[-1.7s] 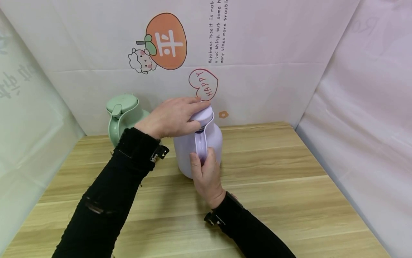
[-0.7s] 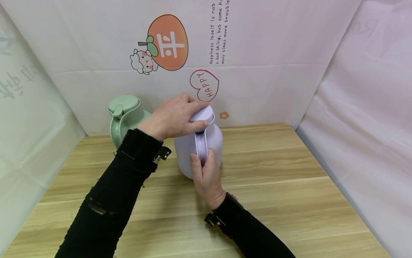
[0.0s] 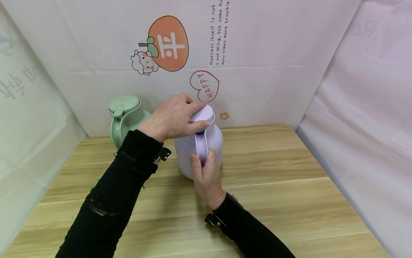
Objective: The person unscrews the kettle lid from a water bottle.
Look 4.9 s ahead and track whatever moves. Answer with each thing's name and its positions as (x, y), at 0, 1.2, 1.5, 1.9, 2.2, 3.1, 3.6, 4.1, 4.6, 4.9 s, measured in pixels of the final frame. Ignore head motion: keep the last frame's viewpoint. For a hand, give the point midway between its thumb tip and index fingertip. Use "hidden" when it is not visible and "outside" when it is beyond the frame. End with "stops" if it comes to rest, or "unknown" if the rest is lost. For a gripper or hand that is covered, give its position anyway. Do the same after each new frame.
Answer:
purple thermos kettle: (199, 146) (199, 146) (200, 146) (200, 146) (200, 146) (199, 145) (200, 144) (201, 142) (203, 140) (204, 139)
purple and white kettle lid: (202, 115) (201, 113) (202, 113) (202, 112) (201, 110) (194, 104) (189, 100) (184, 101) (179, 105) (172, 109)
left hand: (212, 115) (209, 114) (209, 114) (208, 112) (207, 108) (198, 97) (188, 90) (182, 95) (178, 99) (170, 100)
right hand: (200, 154) (200, 154) (200, 154) (200, 154) (200, 153) (201, 153) (203, 152) (206, 149) (211, 146) (213, 144)

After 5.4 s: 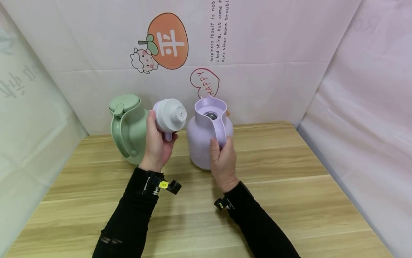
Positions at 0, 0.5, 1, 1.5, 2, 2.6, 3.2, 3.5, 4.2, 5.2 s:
purple thermos kettle: (210, 135) (215, 132) (220, 131) (223, 130) (225, 129) (227, 128) (230, 126) stops
purple and white kettle lid: (170, 115) (174, 127) (182, 136) (188, 141) (190, 142) (192, 141) (194, 140) (195, 141) (198, 142) (199, 143)
left hand: (166, 109) (170, 122) (179, 133) (186, 137) (197, 150) (199, 151) stops
right hand: (220, 139) (226, 134) (231, 132) (234, 131) (236, 130) (239, 128) (242, 127) (243, 126) stops

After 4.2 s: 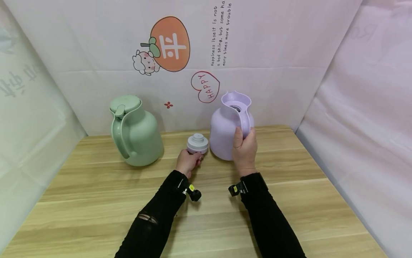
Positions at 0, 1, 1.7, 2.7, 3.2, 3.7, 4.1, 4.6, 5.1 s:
left hand: (204, 153) (201, 152) (201, 154) (203, 153) (203, 153) (202, 153) (199, 150) (190, 151) (178, 149)
right hand: (245, 128) (245, 128) (245, 128) (246, 126) (246, 126) (245, 128) (246, 129) (246, 127) (224, 134)

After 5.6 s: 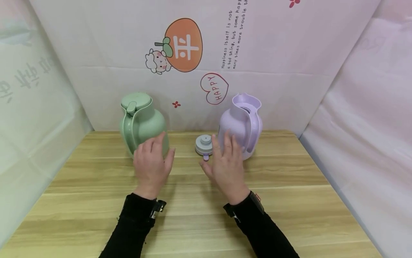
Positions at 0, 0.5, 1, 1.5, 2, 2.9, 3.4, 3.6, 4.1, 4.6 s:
green thermos kettle: (144, 128) (144, 128) (144, 128) (144, 128) (144, 128) (147, 131) (151, 135) (154, 136) (160, 139) (166, 143)
green kettle lid: (136, 102) (136, 102) (136, 102) (136, 102) (136, 102) (139, 104) (145, 107) (147, 109) (155, 112) (162, 115)
left hand: (173, 141) (147, 134) (136, 131) (137, 129) (138, 130) (142, 135) (147, 139) (150, 141) (157, 145) (164, 149)
right hand: (211, 149) (204, 157) (200, 163) (200, 163) (200, 163) (201, 158) (197, 151) (195, 148) (189, 139) (188, 134)

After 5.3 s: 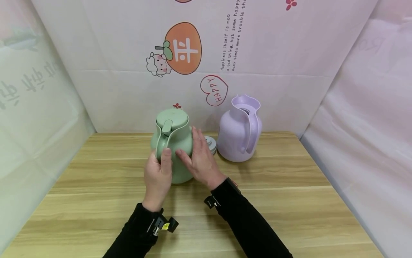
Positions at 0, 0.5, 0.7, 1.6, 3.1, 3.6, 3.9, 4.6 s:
green thermos kettle: (173, 146) (177, 148) (178, 149) (182, 152) stops
green kettle lid: (172, 119) (176, 121) (178, 122) stops
left hand: (172, 155) (176, 158) (178, 160) (183, 163) stops
right hand: (190, 138) (194, 141) (194, 142) (196, 145) (181, 115) (167, 123) (173, 128) (178, 128)

